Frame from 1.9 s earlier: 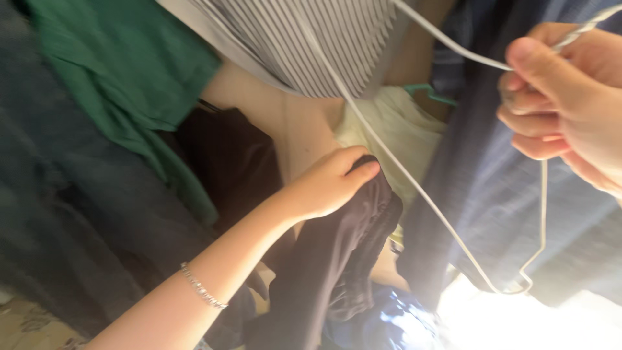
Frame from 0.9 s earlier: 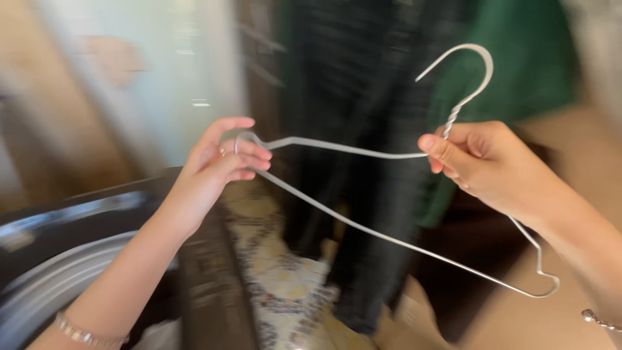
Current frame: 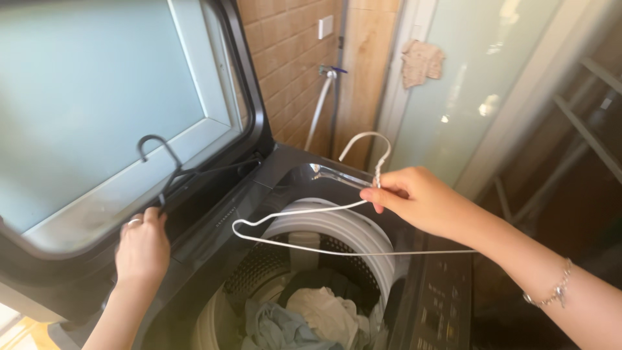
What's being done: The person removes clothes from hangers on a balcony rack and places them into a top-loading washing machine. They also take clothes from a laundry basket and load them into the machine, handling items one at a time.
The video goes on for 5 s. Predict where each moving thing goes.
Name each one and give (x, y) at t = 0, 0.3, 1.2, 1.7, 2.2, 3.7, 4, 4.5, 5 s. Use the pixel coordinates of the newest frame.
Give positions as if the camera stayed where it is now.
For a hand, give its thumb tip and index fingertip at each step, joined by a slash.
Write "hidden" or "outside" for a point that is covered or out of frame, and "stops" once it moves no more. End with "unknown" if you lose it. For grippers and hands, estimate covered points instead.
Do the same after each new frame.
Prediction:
white wire hanger: (364, 226) (392, 210) (429, 109) (408, 108) (371, 104) hidden hidden hidden hidden
black plastic hanger: (185, 185) (308, 153) (417, 100) (378, 90) (368, 96) (352, 152) (352, 152) hidden hidden
left hand: (164, 216)/(155, 211) (270, 183)/(275, 180) (394, 104)/(396, 118) (359, 98)/(360, 108) (365, 101)/(363, 112) (342, 173)/(340, 171) (341, 159)/(334, 156) (353, 114)/(340, 98) (354, 171)/(332, 164)
right hand: (365, 196)/(388, 213) (413, 175)/(426, 184) (434, 89)/(439, 92) (408, 82)/(414, 90) (377, 101)/(369, 86) (354, 175)/(356, 168) (348, 158)/(342, 156) (341, 114)/(331, 114) (331, 126)/(319, 131)

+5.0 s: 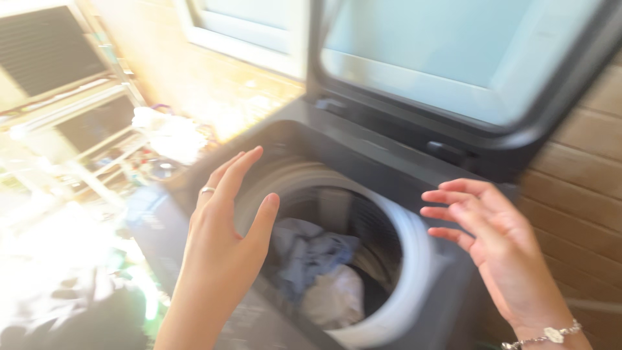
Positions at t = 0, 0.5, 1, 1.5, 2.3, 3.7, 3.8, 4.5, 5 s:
rust-orange shirt: hidden hidden (172, 232) (172, 232) (154, 228) (83, 145) (85, 138) (90, 83) (214, 175)
left hand: (272, 199)/(257, 149) (50, 184)/(27, 155) outside outside (87, 241)/(87, 232) (33, 123)/(35, 114) (43, 125)/(34, 102) (89, 77)/(95, 57) (205, 156)/(232, 140)
right hand: (459, 203)/(443, 188) (243, 183)/(236, 176) (150, 156)/(149, 147) (80, 149)/(83, 144) (175, 231)/(170, 230) (139, 138)/(145, 134) (150, 114)/(156, 111) (211, 40)/(206, 48) (361, 140)/(354, 134)

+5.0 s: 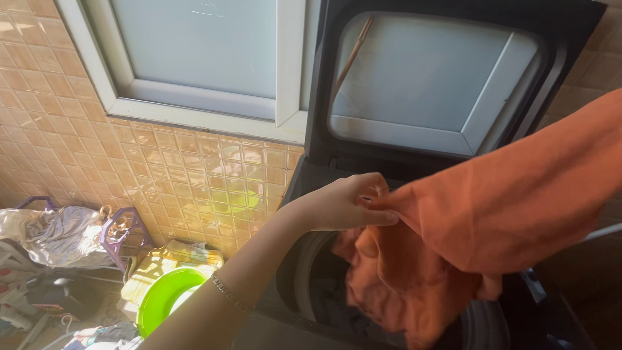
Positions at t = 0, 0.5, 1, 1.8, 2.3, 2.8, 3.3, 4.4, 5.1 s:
rust-orange shirt: (447, 238) (376, 282) (376, 282) (376, 282) (376, 282) (376, 282) (376, 282) (376, 282) hidden
white patterned garment: outside outside outside outside outside outside (97, 234) (446, 213) (337, 294)
left hand: (396, 222)/(385, 199) (278, 202)/(275, 206) (76, 260)/(84, 259) outside outside outside (66, 340)/(56, 310) (378, 165)/(384, 144) (186, 216)/(197, 207)
right hand: (513, 170)/(496, 167) (413, 195)/(427, 163) (207, 215)/(206, 201) outside outside outside (67, 153)/(59, 163) (459, 210)/(471, 172) (272, 224)/(267, 196)

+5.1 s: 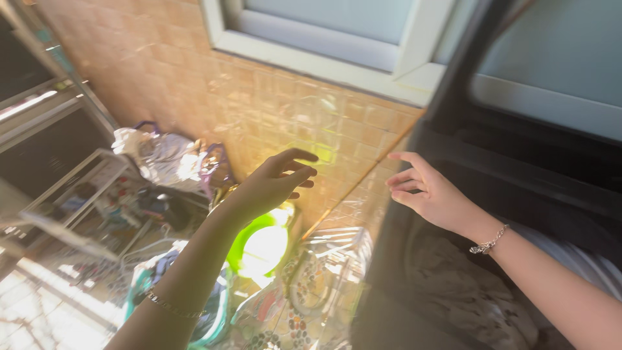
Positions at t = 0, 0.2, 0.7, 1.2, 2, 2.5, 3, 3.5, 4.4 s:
white bra: (180, 264) (180, 264) (180, 264) (180, 264) (178, 251) (176, 248) (243, 217) (240, 243) (240, 243)
left hand: (310, 171)/(317, 161) (234, 185)/(233, 168) (96, 258)/(95, 245) (109, 272)/(112, 263) (130, 282)/(135, 279) (154, 247)/(161, 248) (177, 243)/(181, 239) (132, 276)/(138, 268) (98, 299)/(102, 292)
right hand: (394, 195)/(389, 161) (312, 204)/(300, 186) (209, 224)/(202, 221) (201, 233)/(200, 235) (193, 246)/(194, 248) (195, 232)/(185, 233) (256, 207)/(251, 205) (268, 221)/(266, 210) (200, 241)/(203, 247)

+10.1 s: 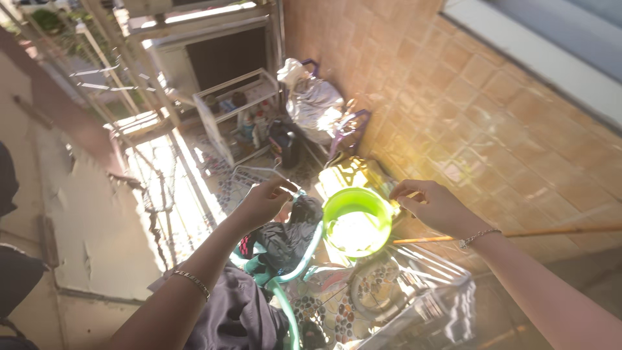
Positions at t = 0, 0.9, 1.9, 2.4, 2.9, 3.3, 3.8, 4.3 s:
black shirt: (296, 226) (296, 226) (302, 195) (341, 134) (388, 198) outside outside outside
left hand: (287, 198)/(294, 192) (234, 220)/(237, 214) (233, 206)/(234, 195) (286, 213)/(273, 156) (251, 103)/(260, 68) (426, 127)/(456, 97) outside outside
right hand: (399, 201)/(392, 198) (322, 217)/(306, 204) (339, 164)/(335, 172) (414, 94)/(402, 95) (602, 227)/(594, 207) outside outside unknown

